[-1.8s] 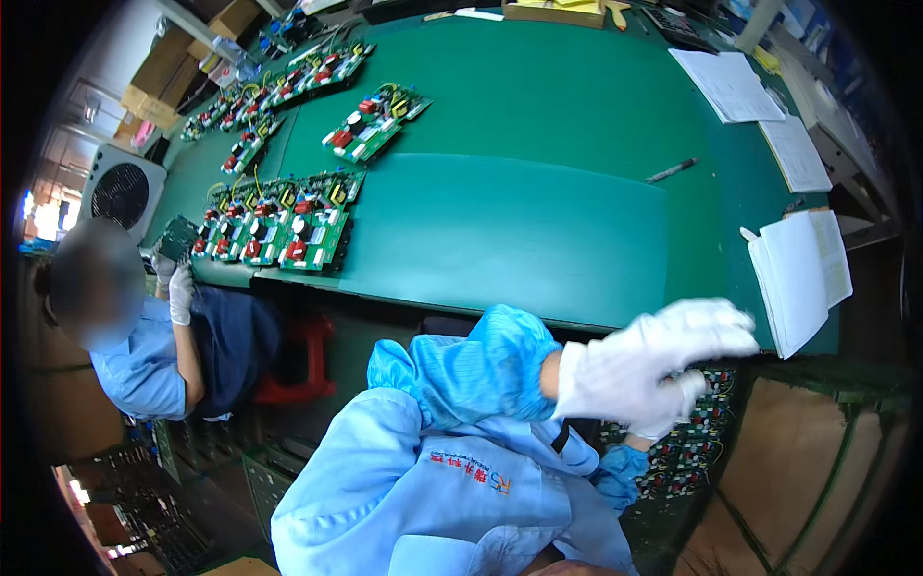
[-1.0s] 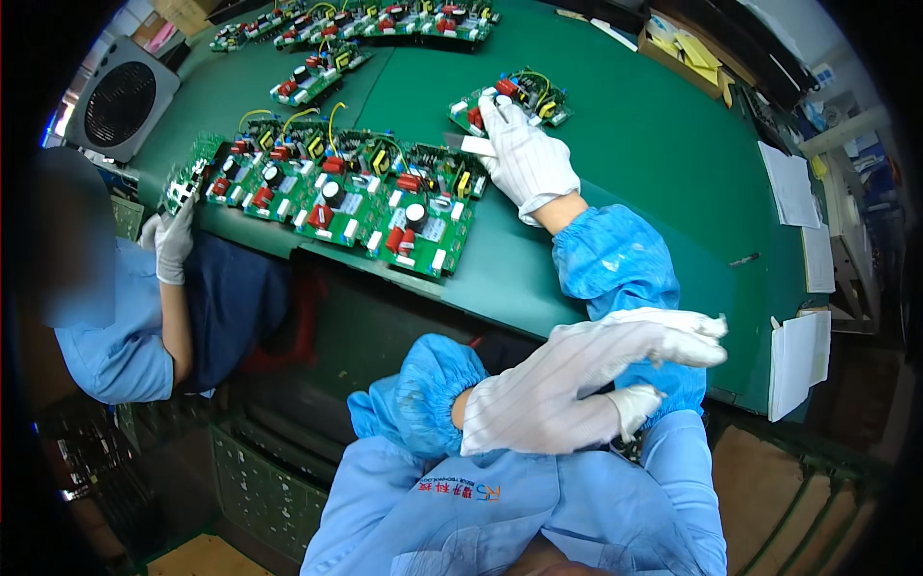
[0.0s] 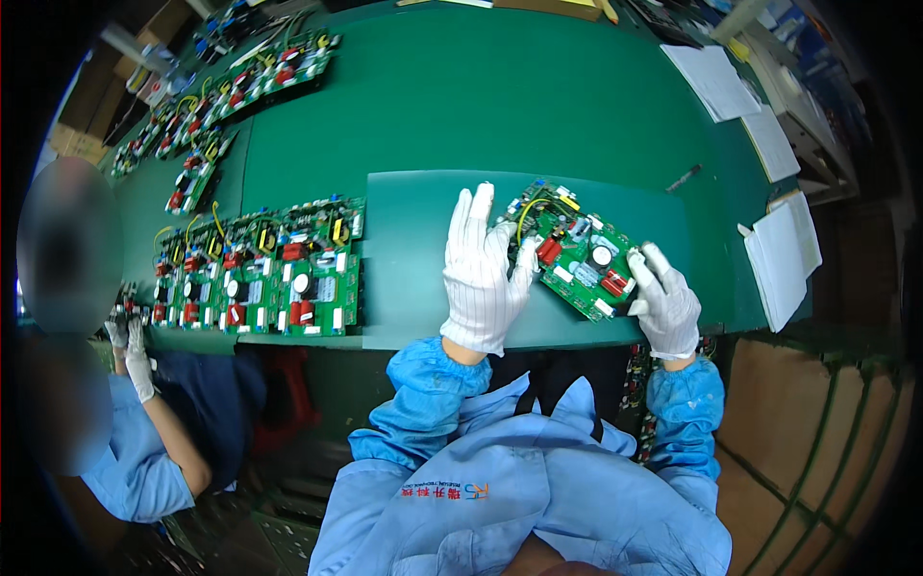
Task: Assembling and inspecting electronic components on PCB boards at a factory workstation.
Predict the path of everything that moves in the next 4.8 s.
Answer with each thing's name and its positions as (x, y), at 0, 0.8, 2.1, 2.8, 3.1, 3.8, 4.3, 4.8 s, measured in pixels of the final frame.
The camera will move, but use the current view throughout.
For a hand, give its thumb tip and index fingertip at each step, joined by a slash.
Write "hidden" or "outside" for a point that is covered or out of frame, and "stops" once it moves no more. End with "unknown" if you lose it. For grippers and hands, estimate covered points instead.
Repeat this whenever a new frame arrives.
green circuit board with yellow wire: (571, 251) (656, 240) (628, 238) (619, 241) (613, 242) (604, 234) (611, 239) (615, 241)
blade with white taped handle: (538, 228) (674, 267) (666, 269) (697, 266) (674, 258) (677, 238) (686, 244) (691, 248)
left hand: (527, 244)/(514, 221) (580, 206)/(594, 179) (564, 233)/(575, 246) (549, 193)/(528, 157) (515, 192)/(520, 170) (524, 201)/(534, 188) (525, 208)/(540, 189) (528, 215)/(540, 191)
right hand: (627, 296)/(633, 258) (676, 259)/(679, 230) (667, 262)/(668, 232) (694, 255)/(699, 236) (664, 259)/(651, 260) (661, 240)/(649, 240) (670, 244)/(656, 242) (674, 246)/(659, 245)

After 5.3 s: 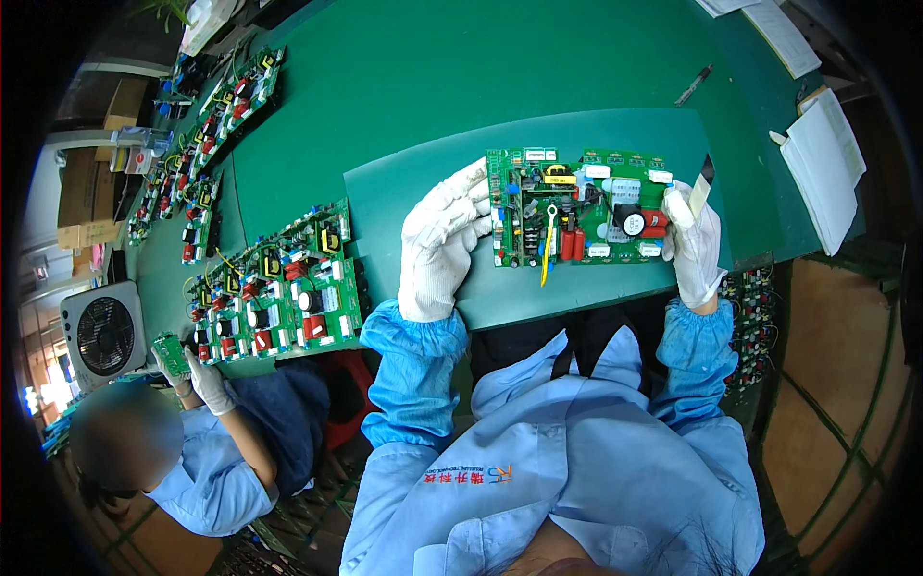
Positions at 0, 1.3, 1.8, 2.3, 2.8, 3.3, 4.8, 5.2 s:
green circuit board with yellow wire: (578, 209) (589, 204) (594, 202) (596, 200) (610, 195) (619, 194) (612, 196) (611, 196)
blade with white taped handle: (701, 189) (709, 188) (712, 189) (712, 185) (719, 186) (726, 184) (722, 185) (716, 183)
left hand: (471, 206)/(484, 163) (471, 200)/(486, 161) (476, 196)/(489, 159) (476, 199)/(487, 157) (489, 192)/(496, 152) (503, 189)/(503, 146) stops
right hand: (676, 192)/(661, 191) (683, 191)/(667, 186) (690, 192)/(671, 191) (689, 191)/(672, 191) (699, 190)/(677, 193) (707, 187)/(681, 192) (698, 191)/(674, 185) (693, 192)/(672, 184)

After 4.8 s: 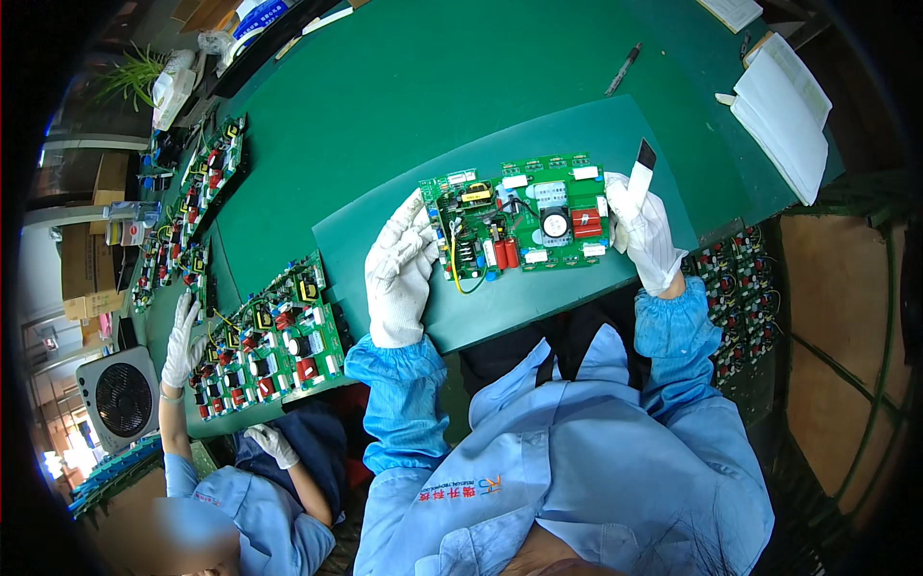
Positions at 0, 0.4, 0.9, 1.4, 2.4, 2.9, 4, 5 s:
green circuit board with yellow wire: (515, 219) (515, 219) (516, 216) (516, 217) (517, 215) (530, 213) (543, 207) (542, 214)
blade with white taped handle: (642, 174) (637, 174) (635, 170) (635, 170) (637, 171) (650, 166) (661, 167) (662, 169)
left hand: (410, 240)/(418, 197) (413, 241)/(417, 194) (412, 238)/(416, 192) (407, 238)/(417, 195) (410, 237)/(420, 193) (425, 230)/(427, 189) (480, 215)/(428, 166) (475, 230)/(458, 190)

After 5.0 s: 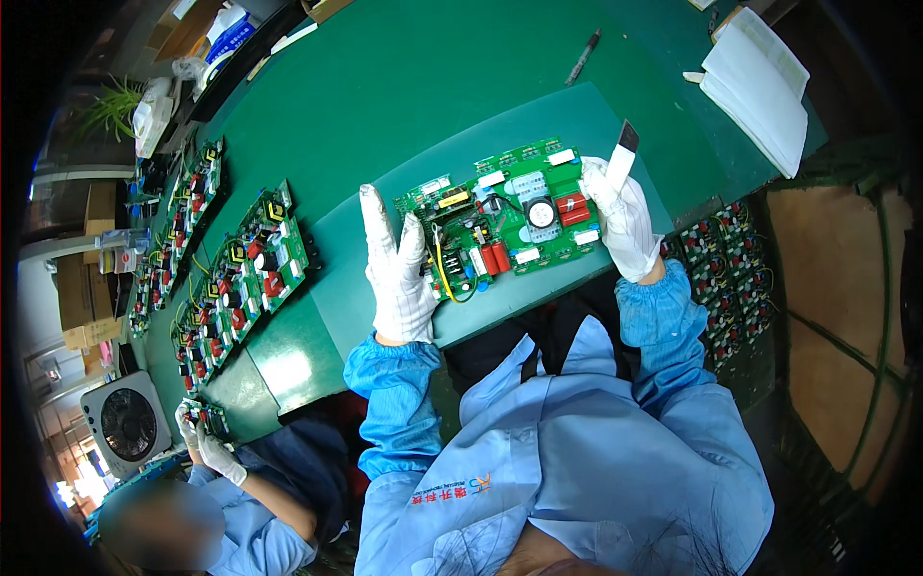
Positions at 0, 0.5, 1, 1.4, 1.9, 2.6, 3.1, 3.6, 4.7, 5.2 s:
green circuit board with yellow wire: (499, 216) (498, 222) (502, 224) (498, 237) (462, 218) (462, 245) stops
blade with white taped handle: (622, 157) (619, 158) (621, 155) (619, 154) (589, 172) (584, 168) (582, 170) (579, 169) (575, 168) (586, 171)
left hand: (437, 237)/(412, 200) (449, 251)/(441, 217) (456, 255)/(433, 207) (455, 259)/(421, 217) (399, 241)/(410, 228) (349, 246)/(402, 215) stops
right hand: (589, 175)/(573, 174) (590, 173)/(567, 171) (597, 175)/(569, 169) (598, 169)/(568, 186) (564, 182)/(540, 181) (557, 186)/(548, 198) (556, 188)/(548, 202) (553, 189)/(550, 204) (549, 184)/(548, 204) (559, 188)/(554, 206)

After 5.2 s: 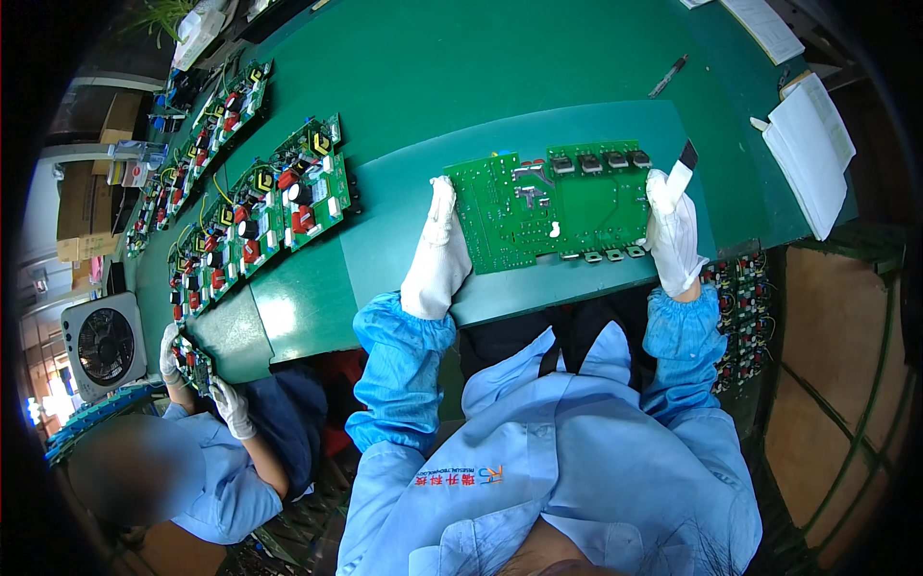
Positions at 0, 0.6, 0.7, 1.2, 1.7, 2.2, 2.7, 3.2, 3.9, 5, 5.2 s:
green circuit board with yellow wire: (548, 206) (560, 195) (561, 193) (570, 199) (571, 192) (563, 184) (563, 186) (560, 187) (549, 187) (541, 208) (544, 206)
blade with white taped handle: (681, 171) (709, 237) (627, 224) (590, 277) (573, 315) (640, 219) (630, 232) (618, 238) (576, 237) stops
left hand: (434, 177)/(476, 167) (465, 209)/(496, 160) (468, 211)/(495, 160) (482, 216)/(500, 165) (479, 202)/(503, 159) (460, 185)/(494, 157) (453, 185)/(491, 159) (455, 183)/(494, 161) (445, 181)/(481, 164) (494, 200)/(494, 200) (496, 196)/(493, 197)
right hand: (655, 179)/(640, 196) (683, 217)/(665, 198) (638, 250)/(630, 217) (594, 269)/(596, 220) (582, 302)/(573, 268) (645, 242)/(656, 210) (638, 254)/(647, 223) (626, 256)/(632, 229) (588, 257)/(587, 232) (577, 255)/(575, 232) (580, 254)/(582, 240)

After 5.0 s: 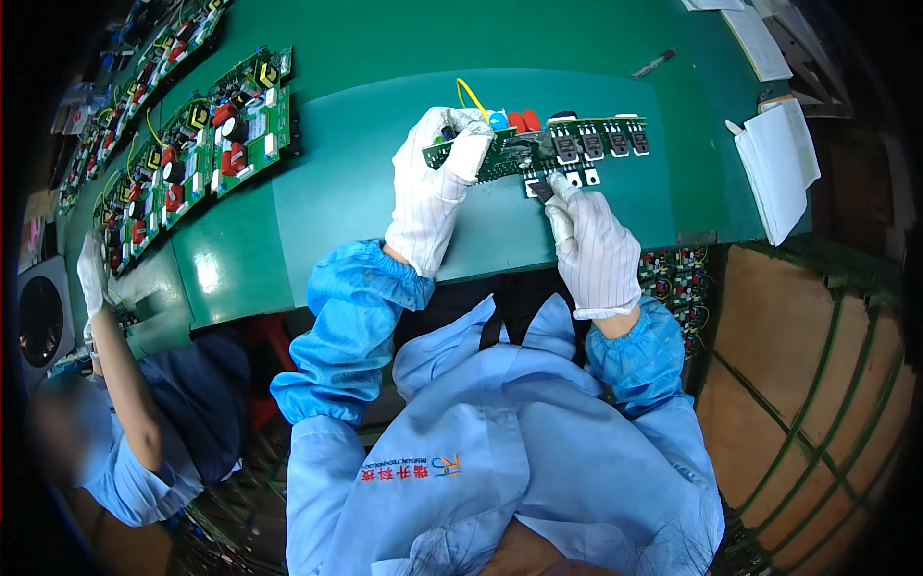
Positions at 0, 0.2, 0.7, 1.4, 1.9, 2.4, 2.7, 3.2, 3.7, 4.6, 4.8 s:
green circuit board with yellow wire: (534, 148) (536, 149) (532, 150) (522, 156) (524, 164) stops
blade with white taped handle: (552, 199) (551, 199) (547, 203) (516, 245) (548, 220) (548, 218) (550, 213) (547, 220) stops
right hand: (555, 212)/(557, 187) (557, 212)/(562, 197) (556, 216)/(558, 199) (535, 250)/(525, 233) (549, 231)/(556, 208) (551, 231)/(555, 211) (552, 223)/(561, 204) (549, 231)/(554, 211) (551, 229)/(556, 212) (548, 223)/(556, 208) (550, 224)/(558, 215)

